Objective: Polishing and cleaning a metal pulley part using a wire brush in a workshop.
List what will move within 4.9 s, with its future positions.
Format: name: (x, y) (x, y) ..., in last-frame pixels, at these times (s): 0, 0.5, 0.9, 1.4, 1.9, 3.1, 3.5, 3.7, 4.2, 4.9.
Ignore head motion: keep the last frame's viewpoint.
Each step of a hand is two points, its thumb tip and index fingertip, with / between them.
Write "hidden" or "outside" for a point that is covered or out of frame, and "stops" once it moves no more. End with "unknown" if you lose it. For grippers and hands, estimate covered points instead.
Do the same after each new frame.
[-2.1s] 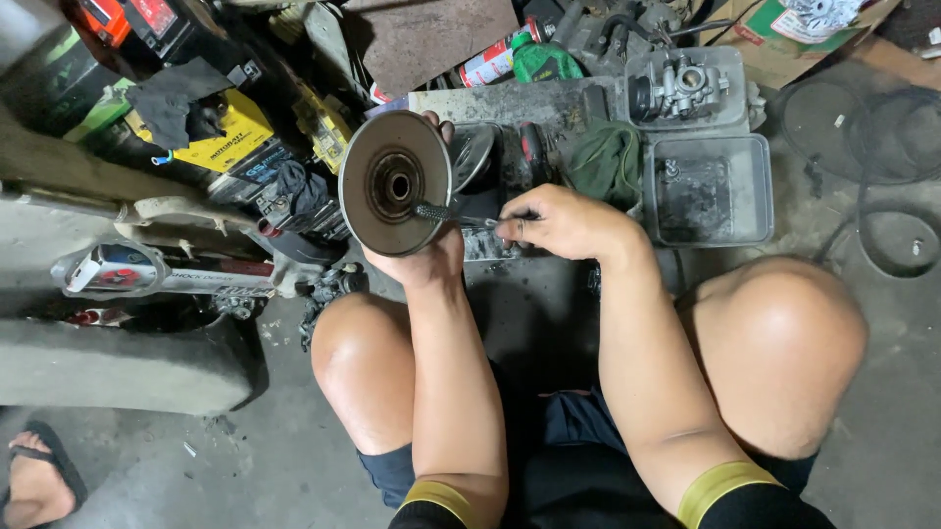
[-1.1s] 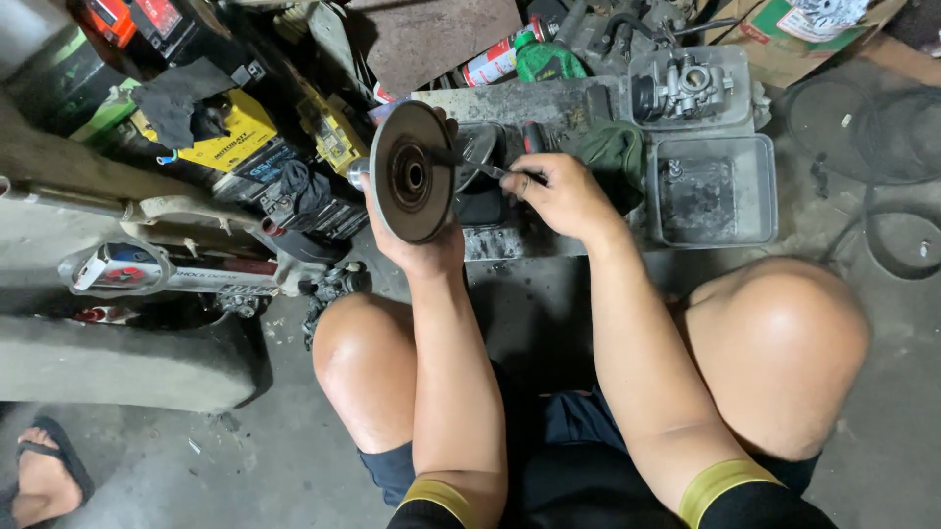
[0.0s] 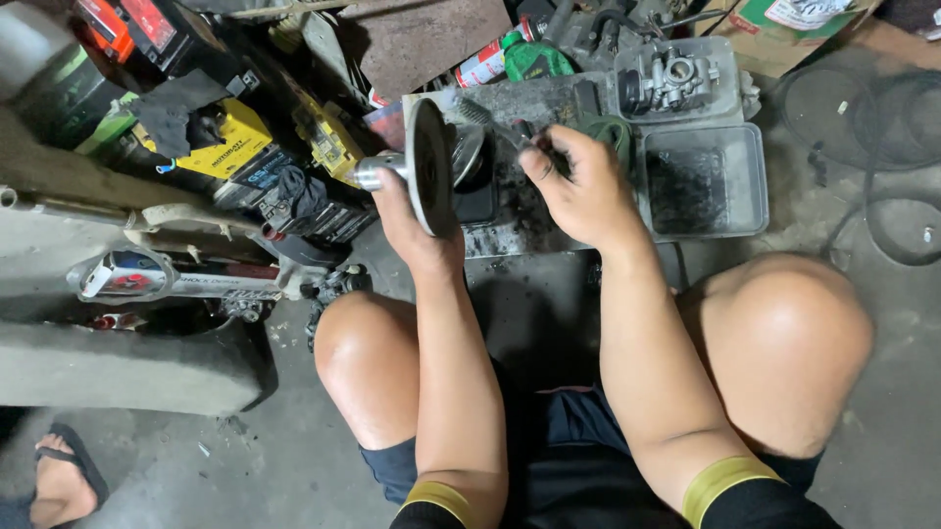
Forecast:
metal pulley half with shaft: (419, 168) (489, 186) (491, 188) (489, 151) (487, 115) (380, 171) (391, 171) (403, 167) (395, 172) (384, 171)
small brush with green handle: (515, 137) (564, 125) (558, 126) (568, 91) (555, 94) (507, 203) (501, 207) (504, 203) (496, 191) (456, 186)
left hand: (377, 172)/(391, 146) (452, 169)/(472, 147) (417, 176)/(455, 132) (383, 171)/(415, 128) (464, 157)/(427, 122) (328, 186)/(369, 156) (329, 191)/(379, 127) (337, 186)/(376, 115) (331, 178)/(363, 128) (341, 176)/(344, 155)
right hand: (515, 148)/(524, 155) (508, 225)/(514, 101) (505, 205)/(503, 137) (532, 130)/(511, 121) (550, 111)/(504, 128) (520, 198)/(521, 203) (513, 206)/(516, 207) (515, 202)/(511, 206) (518, 189)/(521, 190) (479, 186)/(500, 204)

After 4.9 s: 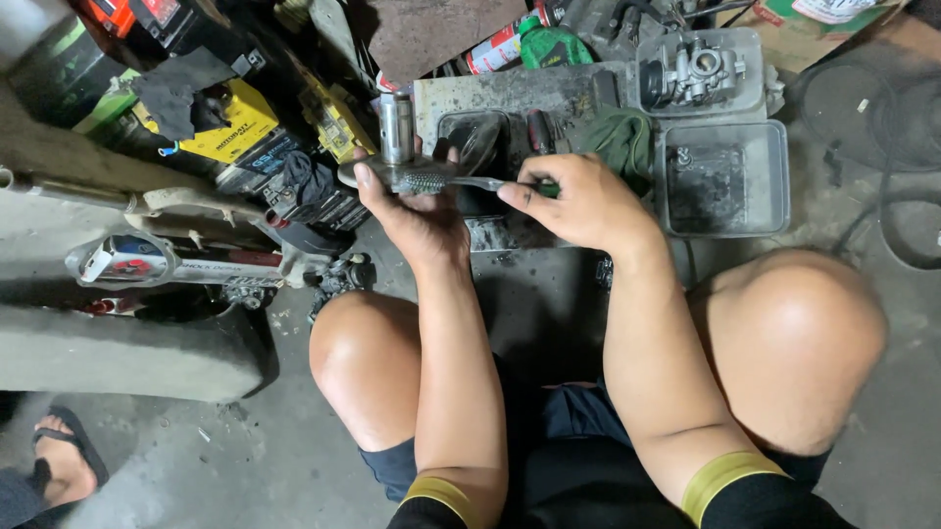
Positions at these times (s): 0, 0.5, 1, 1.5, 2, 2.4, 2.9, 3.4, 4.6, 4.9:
metal pulley half with shaft: (400, 163) (398, 161) (393, 169) (434, 175) (402, 177) (402, 178) (429, 177) (468, 180) (489, 190) (503, 193)
small brush with green handle: (478, 182) (499, 175) (504, 176) (518, 148) (482, 214) (503, 198) (526, 154) (547, 148) (547, 128) (529, 140)
left hand: (357, 168)/(358, 145) (361, 166)/(359, 149) (331, 185)/(367, 137) (356, 182)/(427, 111) (336, 206)/(388, 124) (332, 209)/(380, 110) (352, 191)/(427, 104) (389, 167)/(481, 114) (431, 156)/(509, 133) (447, 168)/(503, 151)
right hand: (503, 183)/(522, 202) (517, 173)/(537, 185) (520, 177)/(535, 196) (538, 163)/(544, 172) (501, 221)/(525, 239) (528, 203)/(533, 206) (549, 173)/(556, 186) (571, 167)/(574, 183) (577, 142)/(577, 167) (555, 142)/(556, 168)

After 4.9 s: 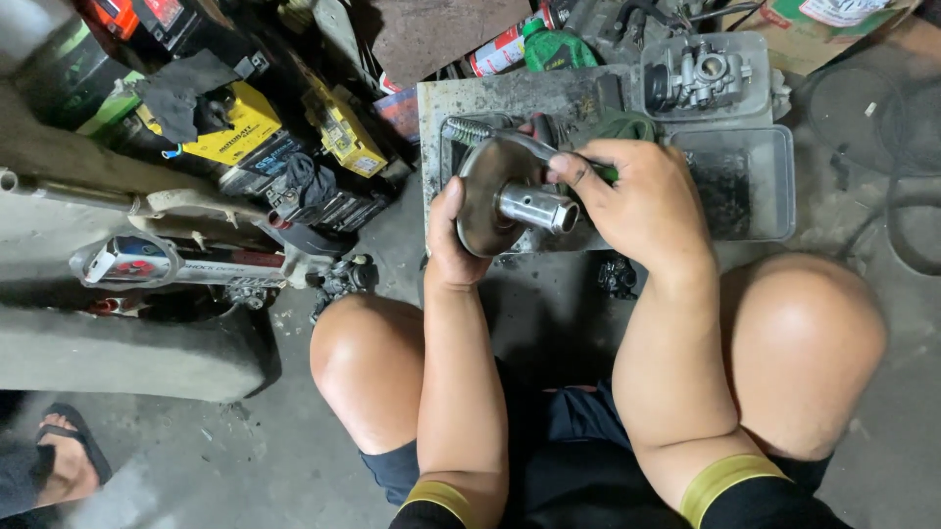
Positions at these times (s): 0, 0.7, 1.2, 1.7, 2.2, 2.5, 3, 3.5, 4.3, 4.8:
metal pulley half with shaft: (506, 198) (510, 206) (526, 227) (521, 220) (518, 203) (476, 166) (460, 164) (447, 162) (440, 162) (439, 167)
small brush with green handle: (532, 145) (549, 174) (559, 215) (558, 184) (581, 122) (545, 145) (533, 137) (531, 139) (536, 124) (546, 134)
left hand: (449, 173)/(506, 155) (434, 152)/(530, 146) (480, 162)/(566, 186) (453, 157)/(555, 172) (484, 179)/(534, 161) (442, 156)/(467, 112) (436, 173)/(422, 125) (480, 176)/(388, 132) (508, 172)/(378, 136) (479, 182)/(367, 125)
right hand: (558, 148)/(559, 174) (565, 165)/(578, 174) (569, 200)/(578, 198) (574, 174)/(584, 182) (607, 131)/(615, 142) (589, 151)/(582, 161) (561, 154)/(564, 157) (570, 152)/(562, 169) (571, 151)/(564, 167) (583, 150)/(571, 160)

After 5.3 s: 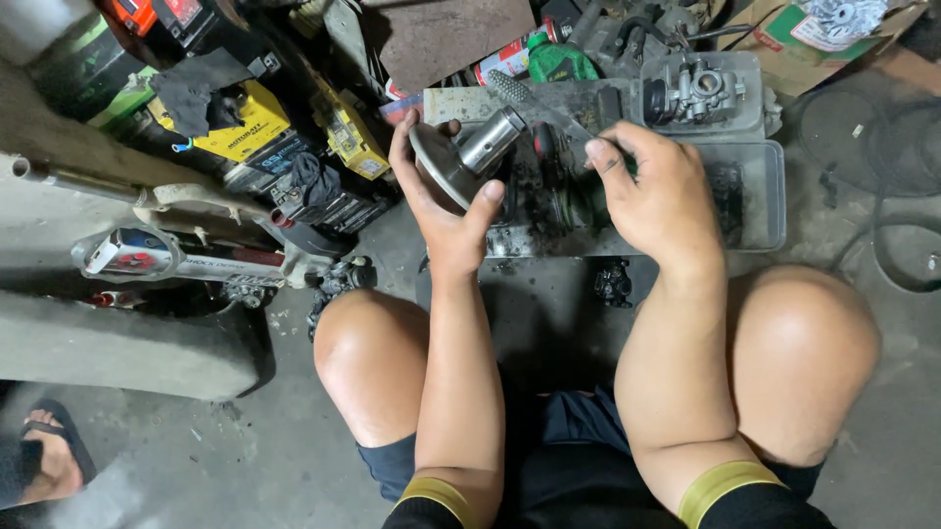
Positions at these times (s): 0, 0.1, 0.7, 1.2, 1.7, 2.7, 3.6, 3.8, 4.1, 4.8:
metal pulley half with shaft: (460, 165) (459, 164) (452, 173) (451, 179) (463, 180) (462, 181) (475, 185) (487, 192) (496, 196) (504, 172)
small brush with green handle: (566, 122) (570, 125) (548, 145) (546, 149) (543, 153) (547, 157) (590, 102) (645, 136) (581, 206) (599, 185)
left hand: (499, 184)/(403, 117) (494, 184)/(400, 118) (434, 179)/(403, 131) (400, 170)/(439, 133) (415, 165)/(454, 133) (404, 169)/(464, 138) (399, 165)/(494, 124) (407, 166)/(516, 127) (421, 162)/(525, 141) (474, 187)/(534, 169)
right hand: (596, 142)/(586, 155) (600, 142)/(589, 155) (585, 162)/(576, 171) (580, 158)/(575, 163) (578, 156)/(572, 161) (582, 158)/(578, 160) (587, 141)/(597, 144) (571, 165)/(591, 147) (523, 209)/(538, 156) (545, 157)/(566, 133)

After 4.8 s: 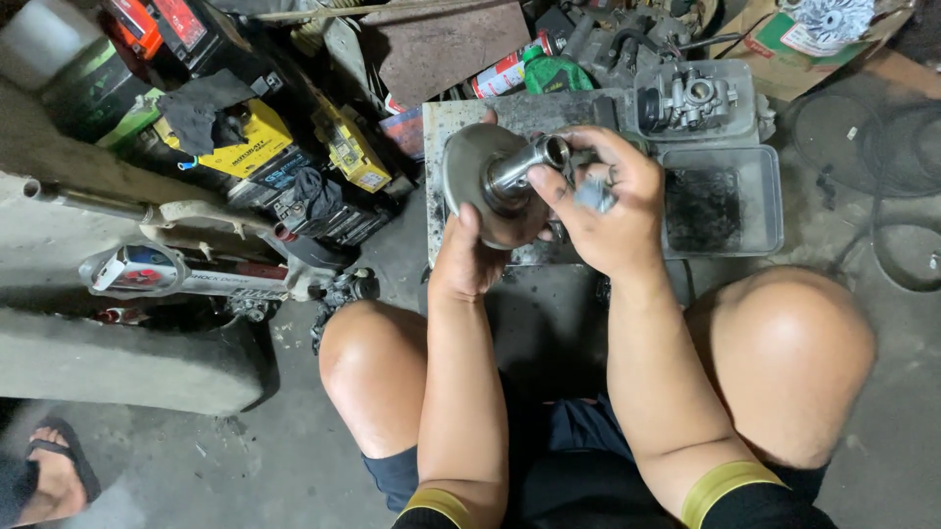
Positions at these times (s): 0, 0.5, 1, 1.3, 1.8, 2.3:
metal pulley half with shaft: (498, 181) (462, 184) (454, 185) (453, 182) (434, 182) (432, 178)
small brush with green handle: (591, 191) (585, 98) (533, 171) (540, 145) (553, 147) (569, 152)
left hand: (469, 197)/(528, 177) (392, 187)/(466, 119) (385, 192)/(455, 118) (386, 188)/(449, 122) (381, 192)/(436, 145) (423, 188)/(426, 151)
right hand: (537, 165)/(557, 141) (613, 149)/(574, 158) (558, 175)/(552, 178) (571, 156)/(571, 155) (582, 149)/(582, 155) (588, 160)/(596, 153)

